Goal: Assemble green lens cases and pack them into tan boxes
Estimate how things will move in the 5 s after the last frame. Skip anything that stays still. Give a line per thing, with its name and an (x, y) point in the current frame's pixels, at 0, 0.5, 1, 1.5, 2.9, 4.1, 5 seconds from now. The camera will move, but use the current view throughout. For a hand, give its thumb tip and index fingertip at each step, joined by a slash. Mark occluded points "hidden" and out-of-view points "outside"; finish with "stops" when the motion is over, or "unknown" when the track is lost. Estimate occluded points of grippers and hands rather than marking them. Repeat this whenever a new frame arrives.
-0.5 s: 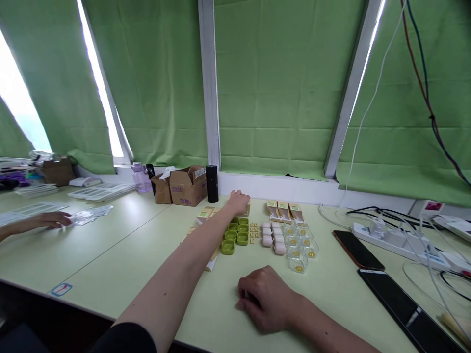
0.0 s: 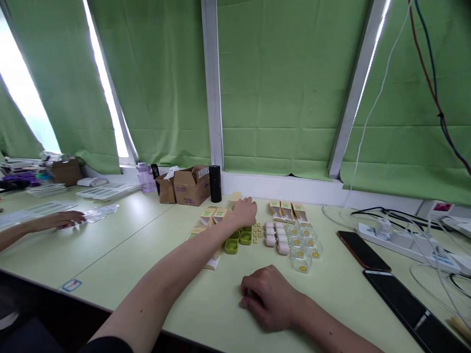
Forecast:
green lens case shell: (231, 246) (231, 246) (231, 246) (231, 246) (231, 246) (254, 249) (265, 234)
right hand: (247, 305)/(249, 302) (247, 306)/(249, 303) (247, 307)/(248, 302) (248, 306)/(248, 302) (249, 301)/(245, 298) (261, 259)/(257, 240) (272, 240)/(275, 227)

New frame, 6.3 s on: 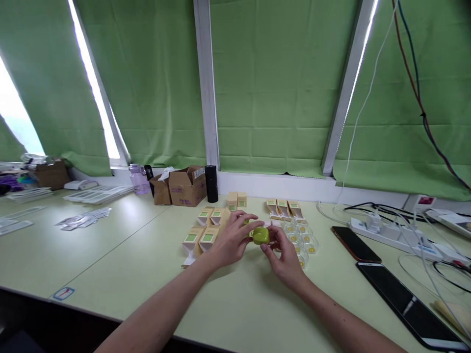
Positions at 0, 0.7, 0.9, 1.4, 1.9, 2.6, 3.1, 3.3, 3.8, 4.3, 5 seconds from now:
green lens case shell: (261, 235) (257, 234) (248, 219) (250, 220) (249, 218) (253, 224) (257, 229) (257, 230) (258, 232) (259, 233) (261, 237)
small yellow plastic ring piece: (253, 239) (253, 239) (253, 239) hidden hidden (262, 234) (269, 233) (269, 233) (268, 234) (270, 235) (265, 238)
left hand: (248, 236)/(264, 225) (252, 239)/(262, 226) (248, 228)/(250, 212) (251, 228)/(249, 212) (251, 228)/(248, 213) (256, 232)/(251, 217) (259, 240)/(255, 222) (260, 240)/(256, 223) (259, 242)/(257, 224) (259, 244)/(258, 225) (261, 249)/(262, 230)
right hand: (263, 244)/(264, 233) (265, 241)/(263, 230) (263, 247)/(255, 243) (254, 257)/(250, 247) (259, 250)/(253, 250) (269, 239)/(262, 236) (273, 230)/(271, 237) (273, 230)/(272, 237) (269, 236)/(270, 233) (271, 236)/(271, 233) (271, 241)/(265, 238)

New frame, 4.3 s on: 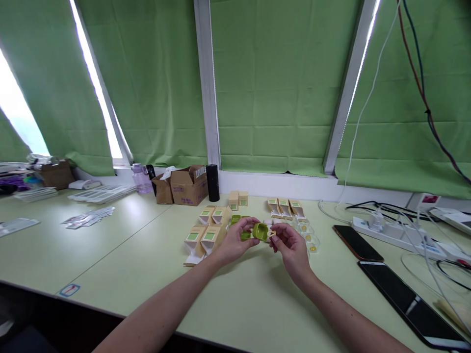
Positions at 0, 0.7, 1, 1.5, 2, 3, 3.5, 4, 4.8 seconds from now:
small yellow plastic ring piece: (272, 233) (266, 237) hidden hidden hidden (252, 232) (259, 230) (259, 233) (258, 234)
left hand: (261, 242)/(259, 224) (262, 248)/(263, 229) (262, 249)/(263, 230) (262, 250)/(264, 231) (263, 251)/(265, 232) (259, 242)/(261, 225) (256, 233)/(257, 227) (259, 233)/(258, 238) (259, 233)/(257, 238)
right hand: (272, 234)/(272, 232) (272, 239)/(267, 237) (272, 239)/(266, 237) (272, 238)/(267, 237) (272, 238)/(267, 239) (270, 244)/(266, 226) stops

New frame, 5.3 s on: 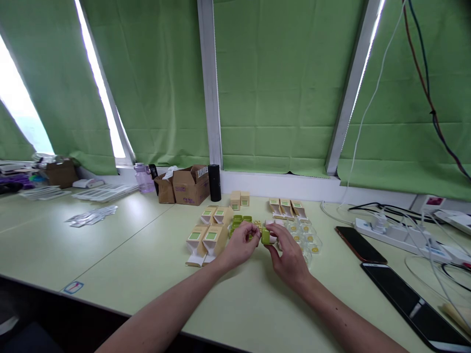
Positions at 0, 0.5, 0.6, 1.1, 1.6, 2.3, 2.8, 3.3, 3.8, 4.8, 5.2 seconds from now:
left hand: (260, 233)/(258, 238) (259, 234)/(257, 238) (259, 234)/(257, 238) (258, 233)/(256, 237) (257, 232)/(255, 237) (258, 239)/(260, 222) (261, 241)/(265, 226) (261, 240)/(264, 226) (262, 240)/(264, 225) (262, 238)/(262, 222) (260, 231)/(259, 228)

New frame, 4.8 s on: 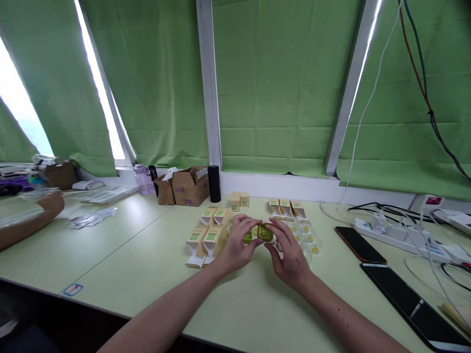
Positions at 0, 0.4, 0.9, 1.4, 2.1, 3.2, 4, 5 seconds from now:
green lens case shell: (265, 232) (264, 232) (263, 236) (266, 237) (254, 221) (253, 224) (252, 220) (256, 221)
small yellow plastic ring piece: hidden (261, 242) (261, 240) (268, 235) hidden hidden hidden hidden
pale pink lens case insert: hidden hidden hidden hidden (281, 239) (273, 233) (272, 220) (269, 223)
left hand: (262, 239)/(262, 223) (260, 232)/(259, 229) (256, 227)/(256, 237) (255, 243)/(269, 229) (258, 229)/(253, 214) (255, 226)/(251, 217) (250, 219)/(252, 211) (253, 219)/(255, 214)
right hand: (272, 243)/(267, 227) (274, 244)/(269, 225) (270, 244)/(266, 228) (270, 243)/(268, 226) (284, 243)/(280, 236) (276, 235)/(274, 228) (268, 221)/(271, 214) (268, 224)/(270, 219)

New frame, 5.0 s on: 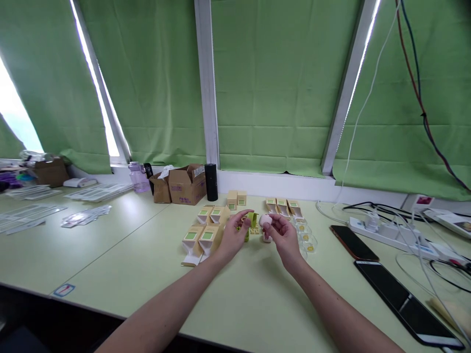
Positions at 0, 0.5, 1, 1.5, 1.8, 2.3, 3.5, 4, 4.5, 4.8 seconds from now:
pale pink lens case insert: (266, 222) (262, 225) (262, 226) (262, 226) (263, 226) (265, 224) (260, 232) stops
left hand: (250, 218)/(252, 213) (253, 223)/(255, 215) (255, 226)/(255, 218) (256, 226)/(253, 220) (256, 227)/(253, 219) (260, 233)/(255, 213) (259, 231)/(261, 220) stops
right hand: (265, 222)/(267, 218) (263, 226)/(263, 222) (262, 225)/(261, 224) (261, 225)/(261, 226) (261, 225)/(261, 226) (263, 225)/(265, 221) (265, 235)/(257, 224) stops

